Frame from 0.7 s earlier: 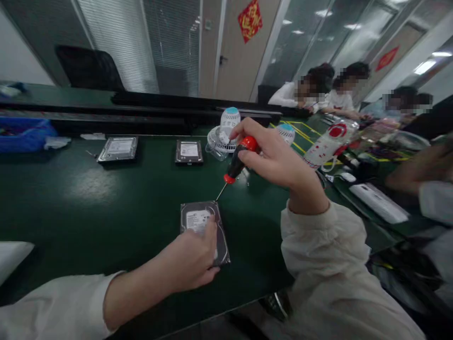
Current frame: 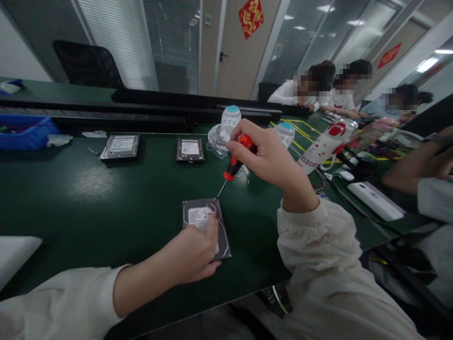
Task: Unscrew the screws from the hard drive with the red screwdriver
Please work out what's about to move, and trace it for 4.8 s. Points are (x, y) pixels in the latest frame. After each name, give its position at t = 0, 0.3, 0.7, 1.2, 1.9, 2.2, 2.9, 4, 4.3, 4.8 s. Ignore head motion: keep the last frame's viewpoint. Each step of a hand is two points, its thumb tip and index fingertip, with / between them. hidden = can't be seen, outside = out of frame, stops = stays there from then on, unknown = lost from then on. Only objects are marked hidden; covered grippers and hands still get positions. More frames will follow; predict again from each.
right hand: (225, 144)/(234, 147) (230, 150)/(233, 148) (232, 145)/(229, 143) (237, 149)/(229, 142) (237, 153)/(232, 145) (232, 152)/(232, 145) (229, 151)/(233, 144) (229, 152)/(234, 148) (237, 153)/(232, 143) (222, 157)/(226, 147)

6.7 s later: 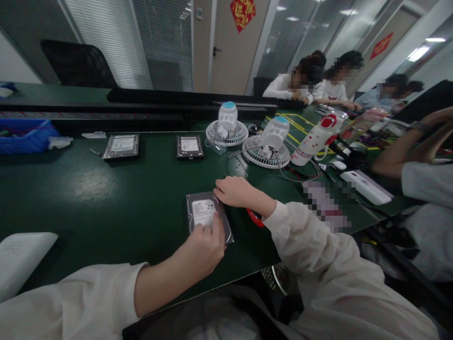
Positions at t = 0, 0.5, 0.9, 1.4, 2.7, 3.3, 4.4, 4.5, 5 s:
red and black screwdriver: (253, 215) (253, 215) (253, 215) (253, 215) (253, 215) (247, 205) (263, 186) (264, 175) (251, 162)
small metal screw: (214, 192) (215, 192) (214, 192) (213, 191) (237, 179) hidden hidden hidden hidden
right hand: (213, 196)/(218, 190) (214, 200)/(214, 190) (215, 192)/(217, 193) (217, 190)/(217, 192) (233, 182)/(234, 177) (241, 198)/(250, 194) (263, 184)/(271, 173) (262, 169)/(271, 149) (241, 161)/(254, 137)

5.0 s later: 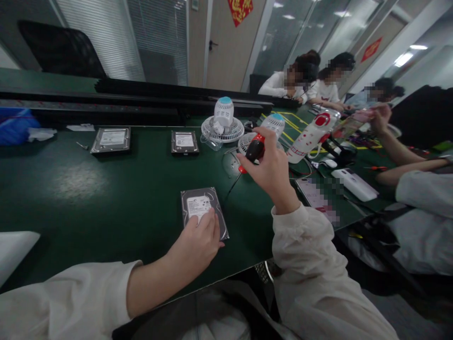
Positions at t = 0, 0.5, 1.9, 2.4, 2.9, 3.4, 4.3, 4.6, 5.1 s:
red and black screwdriver: (248, 158) (260, 164) (225, 161) (227, 161) (232, 160) stops
left hand: (223, 240)/(217, 215) (221, 238)/(220, 218) (225, 241)/(225, 217) stops
right hand: (238, 157)/(252, 133) (256, 160)/(282, 130) (234, 149)/(226, 151) (228, 145)/(224, 135) (235, 152)/(217, 137) (225, 151)/(227, 135) (231, 153)/(227, 142) (229, 153)/(235, 151) (236, 150)/(236, 148)

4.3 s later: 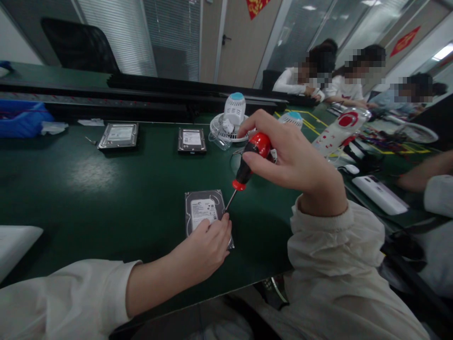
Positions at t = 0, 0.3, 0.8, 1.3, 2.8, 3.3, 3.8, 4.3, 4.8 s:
right hand: (241, 155)/(237, 142) (238, 155)/(246, 153) (248, 152)/(247, 149) (248, 161)/(243, 147) (241, 162)/(242, 148) (243, 159)/(243, 152) (238, 158)/(244, 142) (240, 163)/(243, 144) (248, 164)/(241, 147)

